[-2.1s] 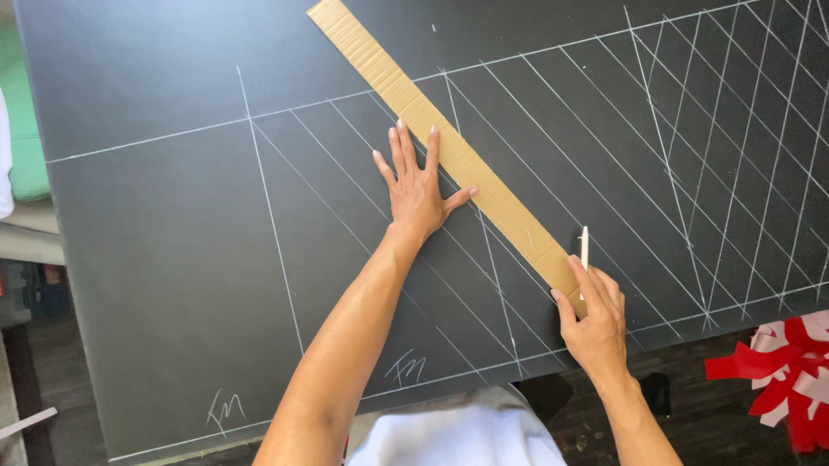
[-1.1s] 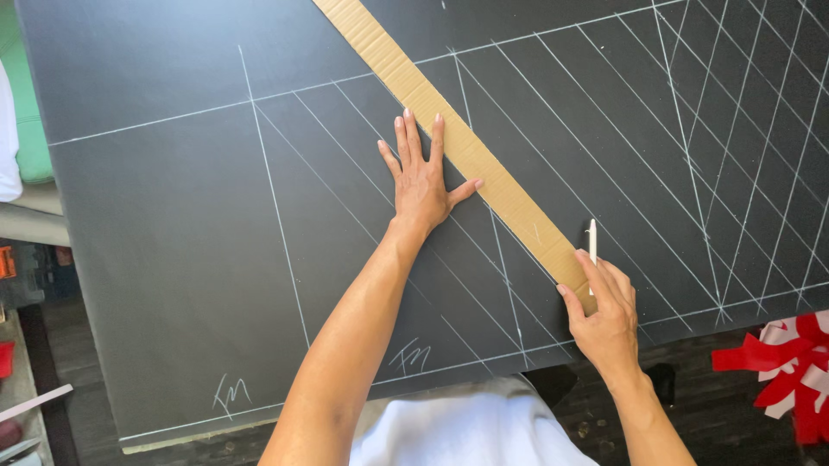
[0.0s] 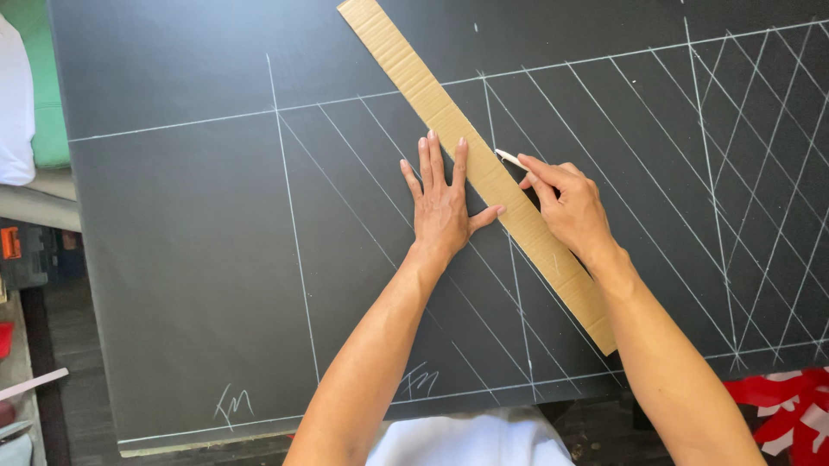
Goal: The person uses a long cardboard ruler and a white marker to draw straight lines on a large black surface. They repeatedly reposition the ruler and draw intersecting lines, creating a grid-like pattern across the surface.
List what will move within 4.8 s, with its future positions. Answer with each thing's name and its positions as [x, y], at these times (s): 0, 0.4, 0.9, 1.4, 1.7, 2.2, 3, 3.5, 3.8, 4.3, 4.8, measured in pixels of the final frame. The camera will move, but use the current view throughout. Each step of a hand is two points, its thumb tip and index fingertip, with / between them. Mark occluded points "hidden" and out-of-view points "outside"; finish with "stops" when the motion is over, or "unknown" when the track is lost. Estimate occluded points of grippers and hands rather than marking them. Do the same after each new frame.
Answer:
long cardboard ruler: [487, 173] [484, 176] [485, 177] [505, 161] [445, 204] [438, 226] [441, 218] stops
white marker: [517, 162] [478, 123] [569, 207] [643, 271] [574, 296] [557, 328] [575, 341] stops
left hand: [504, 215]/[458, 142] [501, 217]/[456, 144] [501, 212]/[456, 143] [471, 243]/[439, 186] [446, 249]/[410, 199] [422, 221]/[391, 172] [429, 222]/[393, 168] [430, 222]/[393, 151] stops
right hand: [531, 175]/[519, 154] [495, 131]/[482, 119] [592, 227]/[576, 201] [585, 305]/[629, 275] [543, 339]/[572, 303] [523, 367]/[554, 335] [538, 371]/[567, 345] stops

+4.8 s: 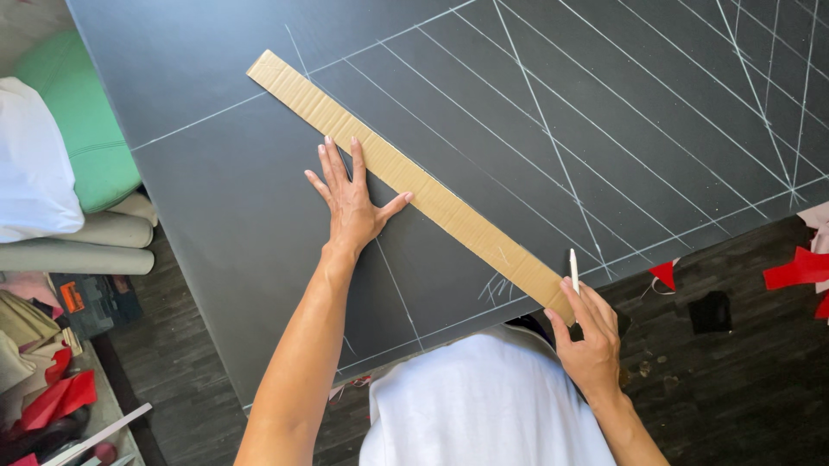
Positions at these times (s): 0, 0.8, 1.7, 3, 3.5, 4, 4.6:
long cardboard ruler: [414, 190] [412, 183] [416, 187] [435, 177] [428, 194] [427, 185] [434, 192]
white marker: [574, 273] [578, 275] [580, 278] [496, 259] [350, 167] [564, 316] [567, 278]
left hand: [412, 200]/[351, 140] [413, 200]/[354, 138] [409, 201]/[350, 139] [414, 167]/[392, 141] [409, 188]/[387, 160] [401, 182]/[384, 149] [412, 179]/[393, 152]
right hand: [549, 313]/[565, 281] [552, 314]/[570, 283] [551, 317]/[571, 285] [508, 285]/[501, 259] [360, 195]/[353, 167] [576, 346]/[578, 322] [564, 311]/[559, 281]

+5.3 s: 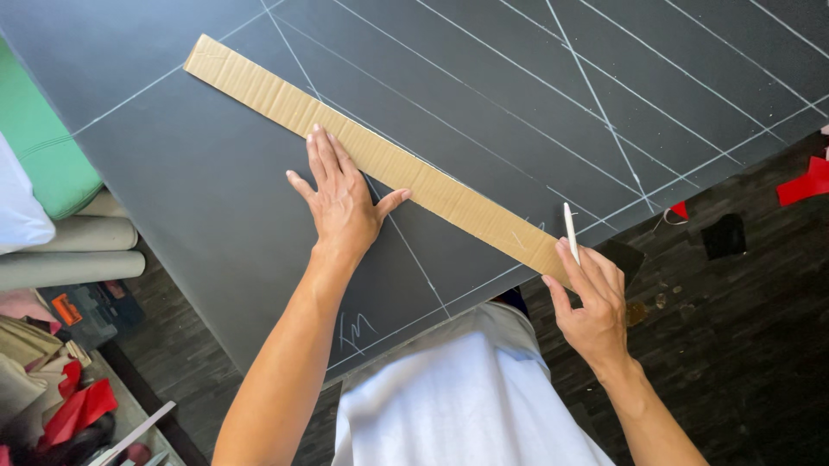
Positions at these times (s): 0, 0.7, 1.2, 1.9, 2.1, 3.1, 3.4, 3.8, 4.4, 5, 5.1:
long cardboard ruler: [387, 163] [393, 164] [394, 166] [393, 160] [390, 159] [395, 167] [394, 168] [395, 169] [386, 160] [382, 194] [383, 192]
white marker: [571, 234] [570, 235] [572, 234] [571, 234] [567, 236] [476, 254] [454, 240] [378, 192] [570, 216] [545, 255] [544, 255]
left hand: [412, 197]/[327, 135] [412, 194]/[330, 131] [413, 196]/[330, 131] [425, 194]/[334, 125] [417, 198]/[342, 130] [418, 180]/[392, 150] [418, 186]/[384, 149] [419, 189]/[390, 154] [435, 186]/[382, 147] [409, 227]/[377, 163] [411, 228]/[379, 163]
right hand: [547, 279]/[561, 240] [543, 281]/[558, 241] [547, 280]/[562, 240] [547, 281]/[560, 242] [543, 286]/[557, 246] [498, 278]/[488, 249] [460, 254]/[451, 232] [401, 232]/[396, 214] [538, 273]/[553, 231] [521, 303]/[530, 264] [521, 303]/[530, 264]

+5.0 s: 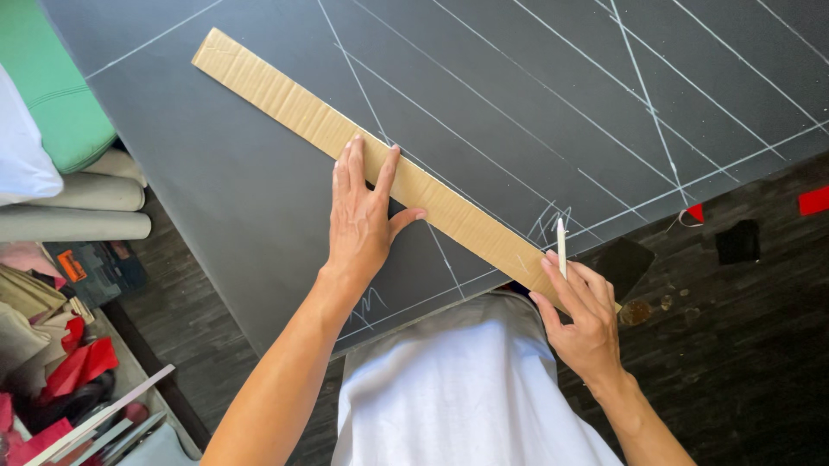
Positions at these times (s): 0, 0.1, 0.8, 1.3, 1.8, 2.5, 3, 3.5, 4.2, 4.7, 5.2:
long cardboard ruler: [398, 177] [399, 176] [399, 178] [399, 178] [402, 177] [401, 180] [408, 181] [410, 194] [575, 108] [603, 77] [617, 79]
white marker: [562, 249] [562, 249] [560, 246] [559, 246] [560, 246] [485, 274] [530, 277] [579, 281] [667, 241] [661, 230] [649, 230]
left hand: [424, 213]/[395, 146] [426, 214]/[396, 146] [425, 214]/[394, 145] [426, 213]/[394, 145] [426, 215]/[396, 146] [403, 201]/[386, 148] [408, 190]/[386, 139] [403, 211]/[380, 149] [513, 154]/[492, 95] [594, 94]/[592, 5] [583, 125]/outside
right hand: [534, 296]/[546, 258] [534, 296]/[546, 257] [534, 296]/[545, 254] [535, 297]/[545, 255] [536, 297]/[547, 254] [512, 302]/[498, 268] [457, 262]/[440, 233] [570, 330]/[574, 297] [603, 279]/[648, 248] [595, 262]/[645, 233] [585, 266]/[637, 230]

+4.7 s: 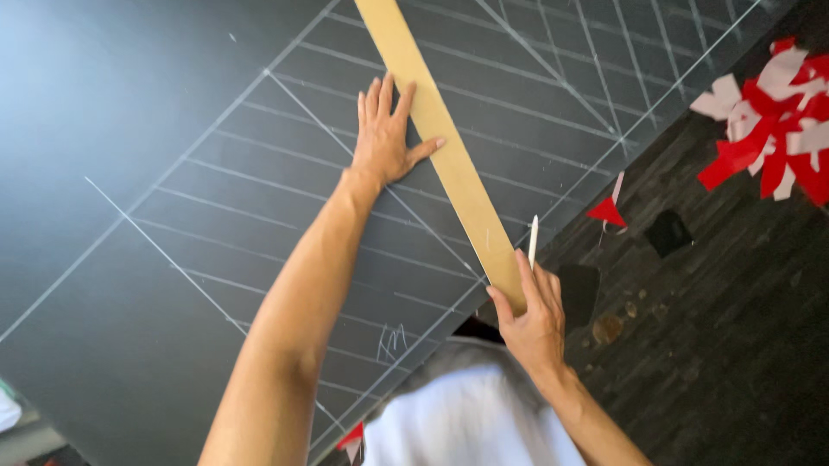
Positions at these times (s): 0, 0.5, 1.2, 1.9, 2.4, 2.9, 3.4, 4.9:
long cardboard ruler: [437, 132] [448, 130] [447, 129] [445, 121] [451, 122] [448, 119] [447, 110] [450, 110]
white marker: [532, 242] [523, 245] [515, 254] [517, 253] stops
left hand: [444, 144]/[411, 79] [446, 170]/[423, 66] [451, 168]/[425, 65] [452, 169]/[425, 65] [454, 156]/[422, 46] [454, 155]/[420, 45] [455, 157]/[426, 48] [458, 160]/[431, 52]
right hand: [493, 288]/[520, 250] [486, 294]/[511, 249] [476, 302]/[503, 259] stops

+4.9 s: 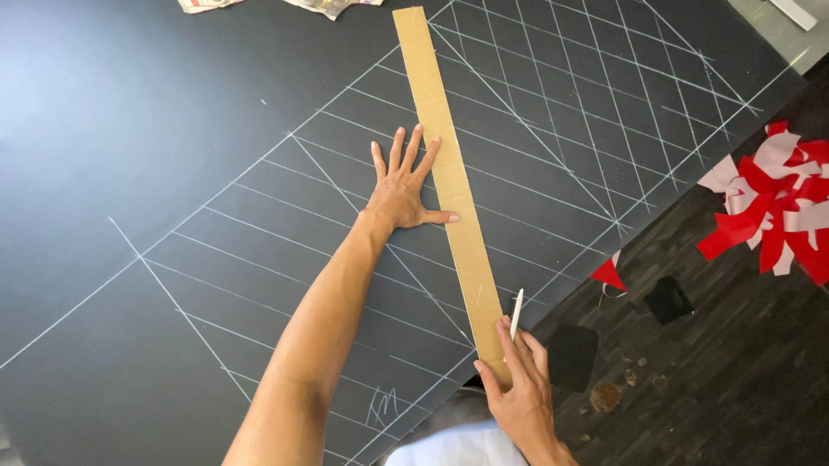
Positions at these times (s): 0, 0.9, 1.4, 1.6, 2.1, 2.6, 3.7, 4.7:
long cardboard ruler: [452, 188] [452, 193] [449, 178] [453, 200] [447, 187] [460, 153] [473, 177] [460, 183]
white marker: [516, 315] [511, 253] [474, 193] [458, 137] [433, 11] [504, 238] [473, 247] [424, 218]
left hand: [458, 231]/[436, 139] [454, 233]/[433, 139] [451, 236]/[439, 134] [450, 238]/[444, 139] [444, 231]/[441, 137] [453, 207]/[452, 112] [466, 218]/[457, 115] [466, 222]/[473, 139]
right hand: [478, 366]/[501, 321] [515, 292]/[511, 265] [485, 220]/[480, 196] [468, 155]/[464, 138] [441, 27]/[437, 15] [518, 261]/[514, 239] [476, 288]/[476, 264] [424, 213]/[424, 212]

